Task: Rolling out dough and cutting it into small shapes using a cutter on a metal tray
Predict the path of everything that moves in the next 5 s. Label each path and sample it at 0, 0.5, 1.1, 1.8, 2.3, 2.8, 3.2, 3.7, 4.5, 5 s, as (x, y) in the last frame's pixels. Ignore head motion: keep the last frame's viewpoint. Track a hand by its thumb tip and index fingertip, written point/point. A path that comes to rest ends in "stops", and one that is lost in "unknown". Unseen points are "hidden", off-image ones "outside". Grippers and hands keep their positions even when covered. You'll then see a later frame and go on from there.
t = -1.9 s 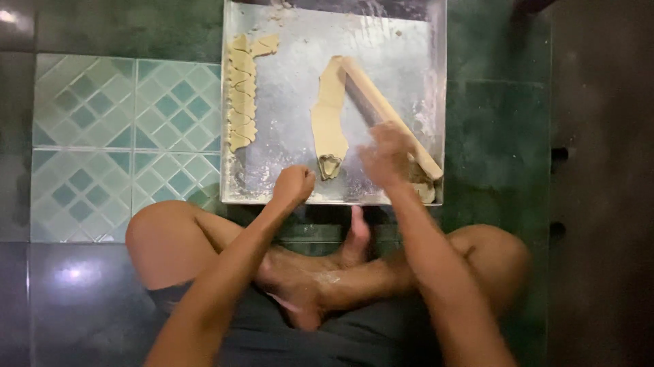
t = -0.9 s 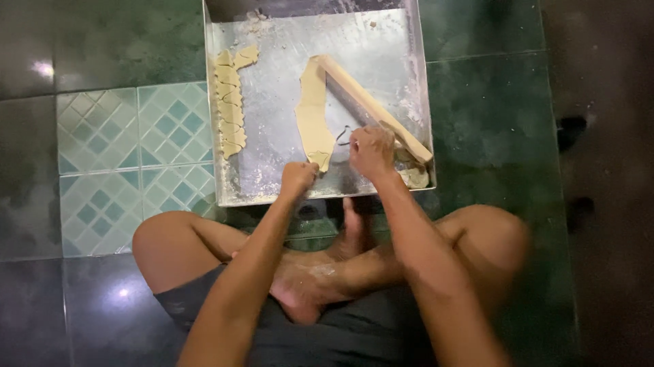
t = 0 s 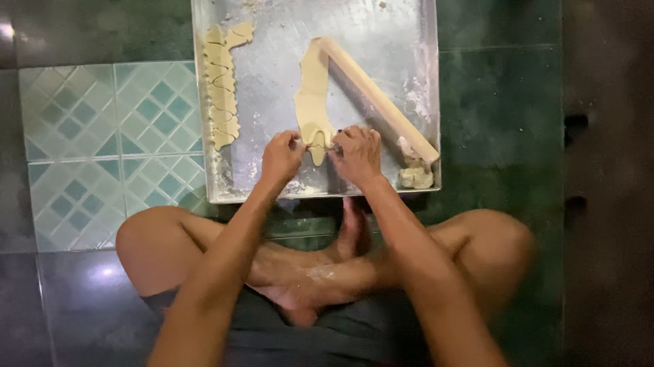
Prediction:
small metal cookie cutter: (338, 146) (341, 134) (340, 127) (342, 131) (343, 133) (345, 133) (347, 129) (357, 124) stops
small cut dough piece: hidden hidden hidden hidden hidden (324, 162) (325, 160) (291, 177) (243, 124) (240, 97)
left hand: (305, 149)/(299, 140) (314, 164)/(305, 158) (318, 170)/(312, 163) (318, 165)/(312, 160) (318, 166)/(311, 163) (318, 162)/(315, 157) (320, 158)/(317, 150) (294, 171)/(291, 159) (219, 134)/(214, 132) (214, 128)/(210, 125)
right hand: (333, 151)/(336, 143) (335, 146)/(336, 147) (339, 137)/(343, 138) (334, 144)/(342, 137) (337, 144)/(342, 136) (340, 142)/(343, 135) (340, 133)/(341, 129) (297, 172)/(298, 163) (263, 131)/(261, 128) (260, 105)/(256, 95)

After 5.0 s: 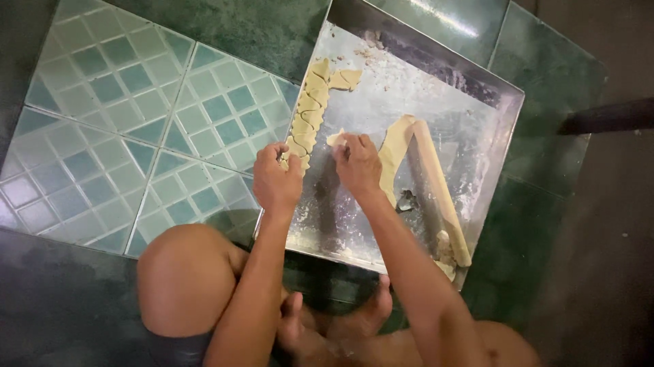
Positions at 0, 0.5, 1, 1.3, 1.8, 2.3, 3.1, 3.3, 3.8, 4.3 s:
small cut dough piece: (335, 140) (342, 100) (342, 88) (343, 85) (342, 87) (342, 87) (345, 102) (345, 102) (349, 97) (350, 95)
left hand: (294, 158)/(286, 151) (297, 156)/(290, 151) (299, 154)/(293, 147) (301, 153)/(293, 146) (301, 152)/(293, 144) (302, 152)/(294, 145) (296, 169)/(285, 156) (299, 170)/(286, 154) stops
right hand: (341, 150)/(343, 140) (346, 113)/(350, 106) (345, 102)/(348, 95) (345, 98)/(348, 93) (353, 89)/(359, 63) (350, 93)/(353, 73) (364, 217)/(367, 206) (349, 174)/(352, 166) (351, 113)/(353, 95) (353, 105)/(353, 92)

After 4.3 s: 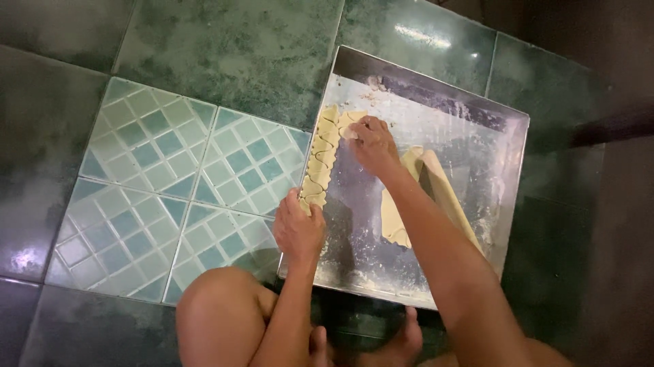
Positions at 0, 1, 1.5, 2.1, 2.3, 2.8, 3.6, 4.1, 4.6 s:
long flat dough strip: (394, 204) (394, 204) (394, 204) (402, 194) (406, 204) (397, 202) (378, 204) (376, 219) (375, 214)
left hand: (312, 207)/(299, 190) (311, 209)/(298, 194) (358, 253)/(358, 237) (356, 266)/(353, 249) (369, 258)/(374, 234) (373, 242)/(369, 238) (356, 239)/(357, 232) (353, 260)/(352, 257) (357, 254)/(350, 247)
right hand: (353, 141)/(351, 130) (359, 201)/(361, 186) (379, 267)/(387, 260) (399, 239)/(397, 232) (397, 254)/(396, 249) (388, 258)/(392, 255) (378, 268)/(378, 264) (377, 277)/(376, 273) (381, 256)/(386, 247)

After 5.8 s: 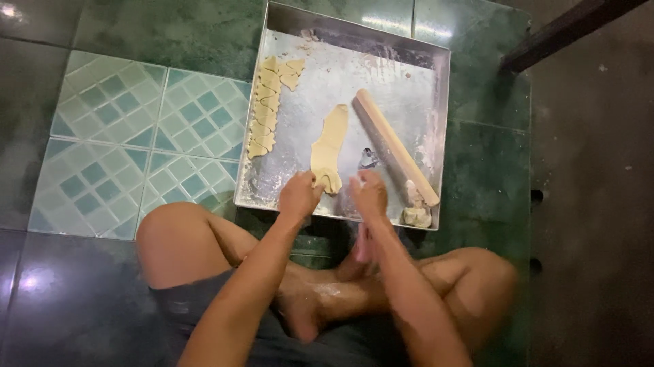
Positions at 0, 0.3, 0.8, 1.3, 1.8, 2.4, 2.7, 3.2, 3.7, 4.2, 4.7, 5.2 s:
wooden rolling pin: (398, 147) (398, 147) (398, 147) (398, 147) (398, 147) (393, 148) (393, 149) (392, 152) (339, 191) (331, 182) (333, 180) (334, 193)
small metal cookie cutter: (368, 158) (368, 158) (368, 158) (368, 158) (368, 158) (368, 158) (369, 159) (418, 139) stops
left hand: (322, 189)/(313, 184) (326, 193)/(314, 186) (328, 191)/(314, 187) (328, 187)/(315, 185) (327, 183)/(314, 185) (327, 185)/(319, 182) (327, 188)/(322, 185) (328, 189)/(320, 184) (299, 171)/(295, 167) (298, 156)/(290, 150) (302, 150)/(297, 137) (307, 187)/(296, 172)
right hand: (351, 180)/(357, 177) (346, 188)/(350, 187) (339, 186)/(342, 187) (339, 186)/(340, 184) (342, 193)/(338, 183) (400, 168)/(403, 159) (368, 168)/(374, 168) (394, 161)/(410, 156) (357, 202)/(347, 187) (340, 178)/(352, 155) (347, 165)/(359, 147) (349, 192)/(360, 175)

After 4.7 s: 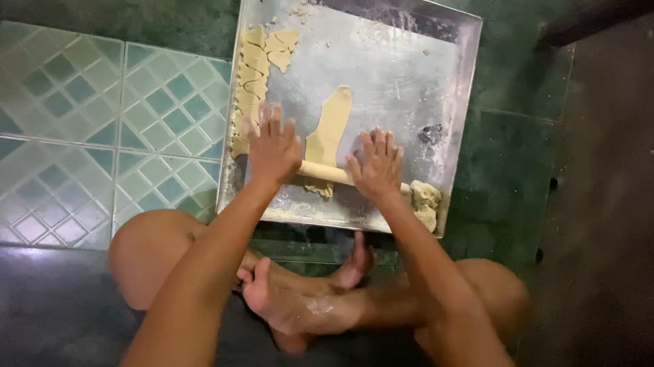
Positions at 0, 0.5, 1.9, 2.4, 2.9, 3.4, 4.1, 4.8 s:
wooden rolling pin: (331, 174) (331, 189) (333, 176) (337, 172) (333, 184) (341, 162) (331, 188) (373, 149)
left hand: (295, 139)/(291, 123) (301, 184)/(288, 165) (306, 160)/(294, 137) (309, 129)/(303, 104) (306, 165)/(295, 144) (318, 110)/(307, 86) (307, 187)/(295, 164) (321, 209)/(314, 194)
right hand: (348, 158)/(363, 135) (348, 189)/(362, 167) (355, 165)/(372, 148) (360, 136)/(379, 120) (351, 172)/(368, 154) (365, 122)/(380, 109) (349, 189)/(362, 165) (383, 167)/(396, 159)

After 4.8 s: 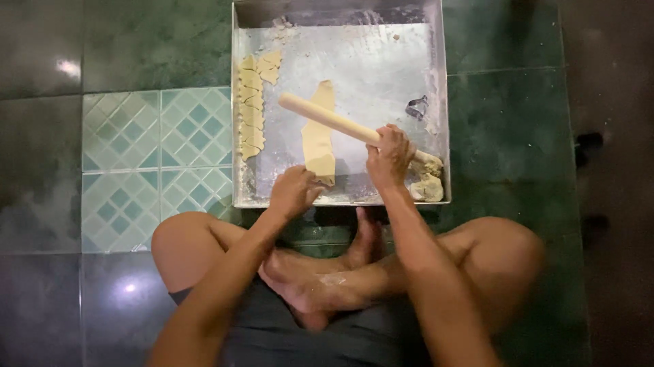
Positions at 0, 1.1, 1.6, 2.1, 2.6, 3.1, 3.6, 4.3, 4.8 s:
wooden rolling pin: (355, 129) (344, 132) (341, 134) (336, 134) (338, 137) (336, 141) (332, 148) (335, 171) (334, 154)
left hand: (320, 192)/(312, 181) (311, 175)/(309, 172) (321, 183)/(326, 174) (324, 175)/(317, 163) (313, 174)/(305, 177) (324, 172)/(293, 164) (302, 172)/(288, 164) (301, 159)/(293, 163) (298, 133)/(296, 132)
right hand: (368, 144)/(375, 133) (356, 149)/(366, 135) (353, 152)/(363, 137) (352, 151)/(362, 137) (352, 156)/(362, 141) (351, 158)/(359, 143) (348, 162)/(355, 149) (343, 173)/(354, 150) (347, 137)/(361, 115)

